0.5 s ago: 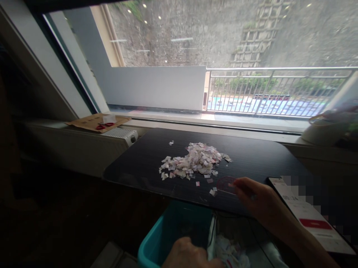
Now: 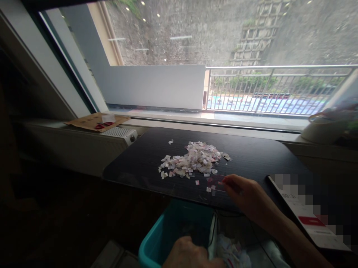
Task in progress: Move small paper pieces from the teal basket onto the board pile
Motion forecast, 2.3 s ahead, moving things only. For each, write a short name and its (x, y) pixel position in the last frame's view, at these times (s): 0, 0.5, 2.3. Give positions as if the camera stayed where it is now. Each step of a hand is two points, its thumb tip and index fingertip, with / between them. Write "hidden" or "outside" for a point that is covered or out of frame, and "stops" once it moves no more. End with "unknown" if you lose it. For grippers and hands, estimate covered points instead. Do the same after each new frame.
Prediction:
translucent red plastic scraper: (217, 184) (240, 194) (222, 192)
right hand: (225, 185)/(222, 188) (248, 194)/(247, 196) (232, 193)/(227, 195)

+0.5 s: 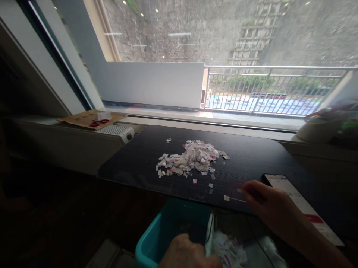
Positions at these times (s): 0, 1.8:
translucent red plastic scraper: (237, 192) (219, 191)
right hand: (245, 192)/(243, 194) (229, 191)/(224, 193)

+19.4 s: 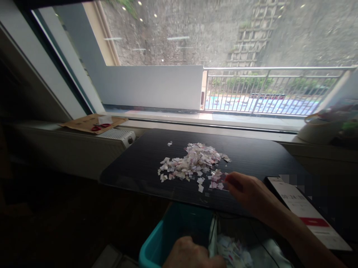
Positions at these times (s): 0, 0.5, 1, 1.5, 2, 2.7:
translucent red plastic scraper: (219, 182) (222, 187) (213, 185) (227, 194) (216, 187) (224, 193)
right hand: (229, 181)/(228, 186) (228, 186)/(226, 190) (224, 189)/(221, 192) (236, 195)/(235, 200) (228, 189)/(222, 191) (235, 196)/(228, 198)

